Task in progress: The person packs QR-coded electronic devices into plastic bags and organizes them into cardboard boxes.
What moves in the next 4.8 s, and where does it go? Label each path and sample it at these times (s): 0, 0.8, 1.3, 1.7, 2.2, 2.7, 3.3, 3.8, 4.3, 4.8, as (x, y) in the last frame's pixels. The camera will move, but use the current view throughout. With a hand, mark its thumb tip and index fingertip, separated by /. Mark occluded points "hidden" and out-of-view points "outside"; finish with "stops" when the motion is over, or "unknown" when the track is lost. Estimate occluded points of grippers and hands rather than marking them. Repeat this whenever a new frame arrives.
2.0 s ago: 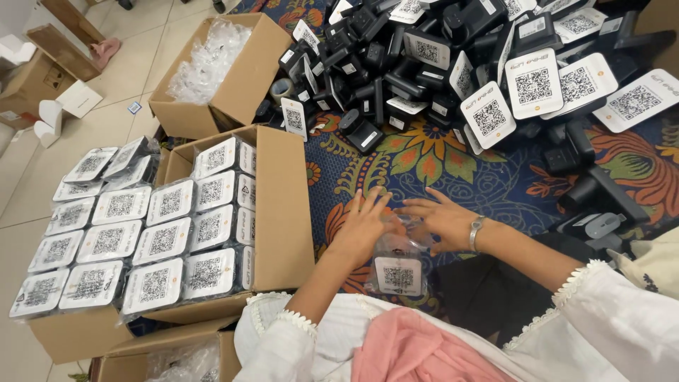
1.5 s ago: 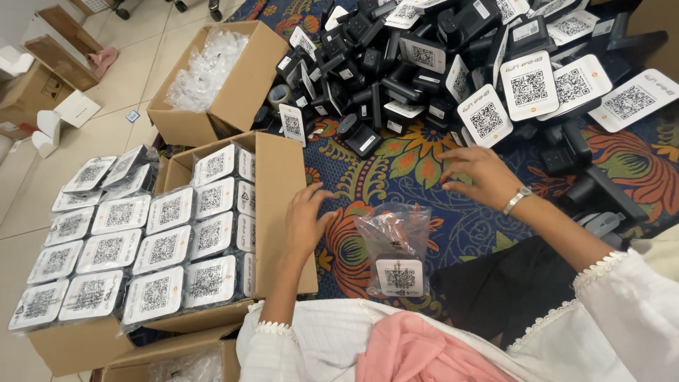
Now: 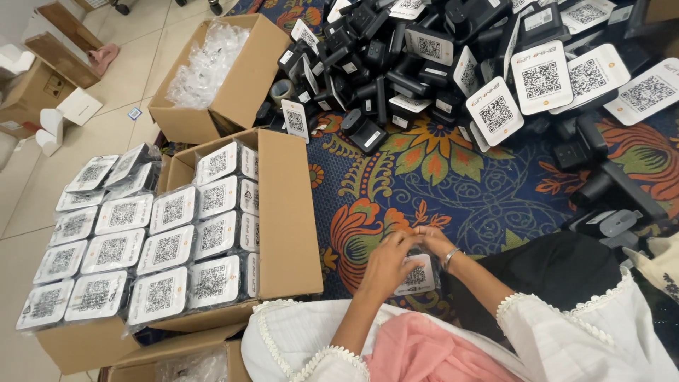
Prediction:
QR-code device in clear plastic bag: (416, 273) (372, 218) (230, 174) (173, 163) (173, 171) stops
clear plastic bag: hidden hidden hidden hidden hidden hidden outside outside (304, 229) (373, 259)
left hand: (423, 264)/(420, 241) (347, 228)/(347, 222) (253, 204)/(244, 205) (223, 207)/(199, 202) (224, 208)/(210, 203) (218, 209)/(207, 203) outside outside (339, 243)/(335, 224) (382, 246)/(369, 225)
right hand: (411, 240)/(409, 237) (398, 239)/(391, 243) (260, 192)/(268, 179) (211, 155)/(215, 147) (199, 163)/(202, 143) (255, 226)/(235, 209) outside outside (368, 247)/(367, 237) (394, 264)/(397, 251)

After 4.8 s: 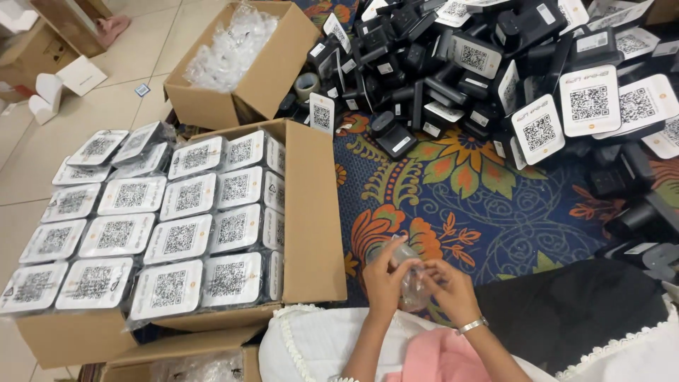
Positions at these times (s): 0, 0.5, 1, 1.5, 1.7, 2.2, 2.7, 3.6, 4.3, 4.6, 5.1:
black device with white QR-code face: (394, 137) (394, 137) (394, 137) (394, 137) (394, 137) (394, 137) (394, 137) (384, 140) (439, 242) (452, 245) (498, 241)
clear plastic bag: (402, 272) (399, 257) (472, 289) (468, 278) (441, 269) (429, 260) (395, 246) (393, 232) (391, 261) (396, 256) (409, 241)
left hand: (416, 260)/(404, 237) (417, 268)/(419, 253) (512, 358)/(501, 329) (398, 238)/(395, 233) (372, 237)/(376, 225) (476, 275)/(441, 229) (365, 238)/(368, 228) (367, 232)/(373, 217) (361, 234)/(360, 219) (361, 242)/(364, 216) (393, 245)/(407, 214)
right hand: (421, 279)/(424, 265) (422, 278)/(414, 267) (471, 250)/(427, 248) (498, 257)/(448, 241) (516, 260)/(465, 240) (512, 258)/(463, 241) (479, 248)/(449, 255) (380, 167)/(403, 142) (437, 269)/(461, 241) (460, 270)/(470, 255) (513, 261)/(491, 255)

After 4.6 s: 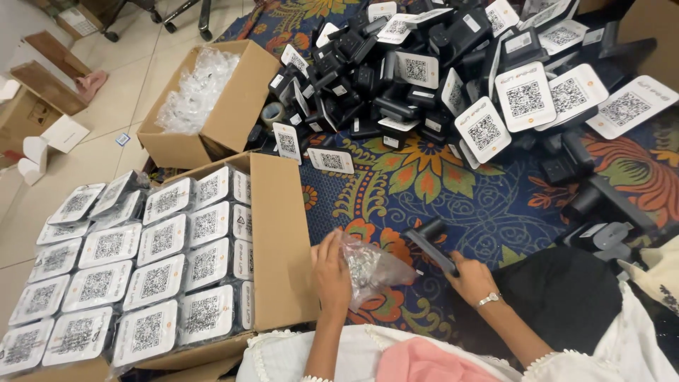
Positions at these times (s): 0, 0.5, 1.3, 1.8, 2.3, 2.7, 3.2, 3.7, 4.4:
black device with white QR-code face: (432, 249) (471, 242) (436, 274) (432, 286) (420, 297) (409, 282) (400, 289) (412, 293) (409, 286)
clear plastic bag: (371, 270) (382, 253) (377, 255) (363, 283) (362, 291) (395, 277) (412, 269) (410, 271) (407, 256)
left hand: (336, 259)/(336, 233) (367, 259)/(377, 226) (388, 283)/(408, 239) (397, 276)/(401, 241) (410, 267)/(409, 255) (458, 305)/(458, 281) (435, 252)/(433, 247) (368, 247)/(375, 225) (355, 229)/(342, 207)
right hand: (443, 273)/(452, 257) (488, 259)/(469, 255) (457, 280)/(445, 284) (452, 288)/(443, 290) (444, 299)/(435, 293) (440, 289)/(438, 280) (426, 275)/(421, 271) (441, 243)/(413, 246) (454, 210)/(454, 194)

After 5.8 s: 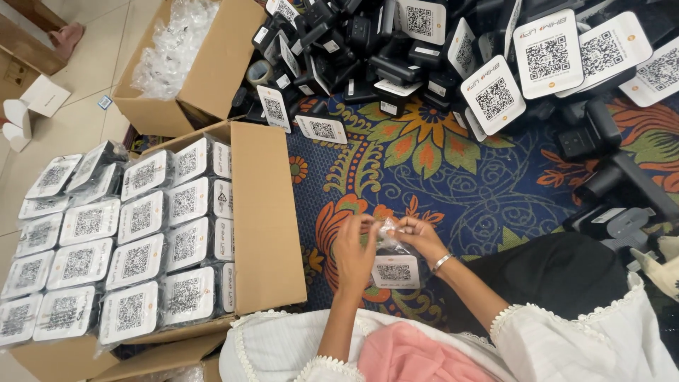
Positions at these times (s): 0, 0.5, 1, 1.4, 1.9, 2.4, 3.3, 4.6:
black device with white QR-code face: (395, 272) (393, 258) (338, 245) (218, 271) (191, 278) (191, 276) (197, 284) (199, 286)
clear plastic bag: (393, 253) (393, 255) (344, 249) (222, 274) (195, 280) (193, 278) (199, 286) (200, 288)
left hand: (382, 229)/(372, 221) (390, 243)/(377, 235) (302, 244)/(303, 245) (182, 284)/(185, 279) (178, 292)/(177, 287) (175, 286)/(173, 281) (182, 296)/(175, 286) outside
right hand: (393, 233)/(396, 231) (415, 235)/(410, 234) (359, 283)/(373, 216) (243, 299)/(233, 222) (217, 299)/(198, 242) (221, 301)/(209, 247) (225, 298)/(221, 253) outside

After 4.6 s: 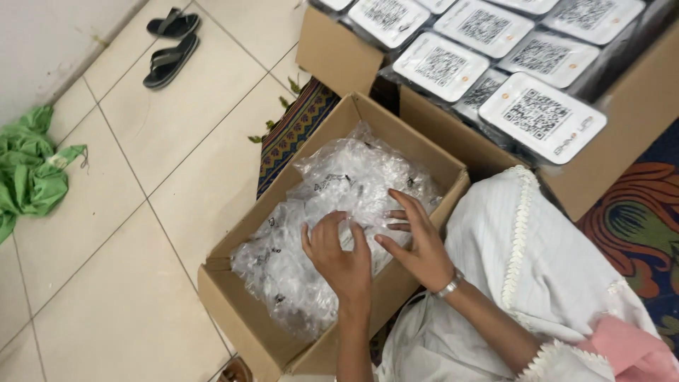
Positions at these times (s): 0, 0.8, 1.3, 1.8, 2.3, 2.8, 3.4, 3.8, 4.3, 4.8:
clear plastic bag: (361, 223) outside outside outside outside (669, 252) (633, 217) (629, 215) (644, 210) (677, 234)
left hand: (351, 223)/(344, 215) outside (651, 219)/(631, 204) (642, 242)/(627, 255) (662, 233)/(638, 188) (649, 311)/outside (606, 254)/(633, 241) (605, 250)/(621, 242) (621, 246)/(635, 243) (674, 259)/outside
right hand: (376, 242)/(387, 193) outside outside outside outside outside outside outside outside outside

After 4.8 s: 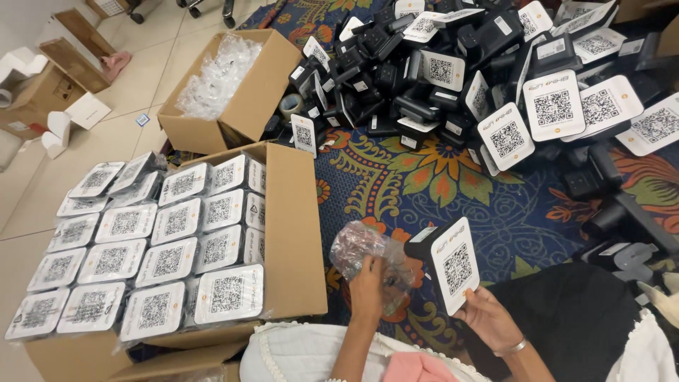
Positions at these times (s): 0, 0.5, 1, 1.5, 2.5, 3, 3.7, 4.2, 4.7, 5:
black device with white QR-code face: (453, 265) (425, 281) (418, 287) (406, 274) (407, 298) (402, 298) (402, 298) (403, 299) (405, 304) (409, 303)
clear plastic bag: (370, 263) (381, 267) (361, 250) (383, 262) (403, 274) (405, 273) (394, 264) (402, 278) (404, 287) (412, 298)
left hand: (385, 276)/(382, 264) (387, 251)/(390, 246) (395, 249)/(399, 242) (428, 293)/(435, 273) (404, 265)/(406, 241) (375, 256)/(401, 248) (362, 258)/(342, 235) (374, 251)/(385, 253) (401, 264)/(388, 251) (415, 294)/(409, 270)
right hand: (471, 293)/(456, 284) (450, 297)/(437, 288) (446, 297)/(433, 288) (441, 292)/(429, 290) (425, 270)/(423, 270) (437, 265)/(408, 253) (430, 249)/(434, 219) (415, 257)/(408, 252) (403, 262)/(400, 256) (409, 273)/(409, 273)

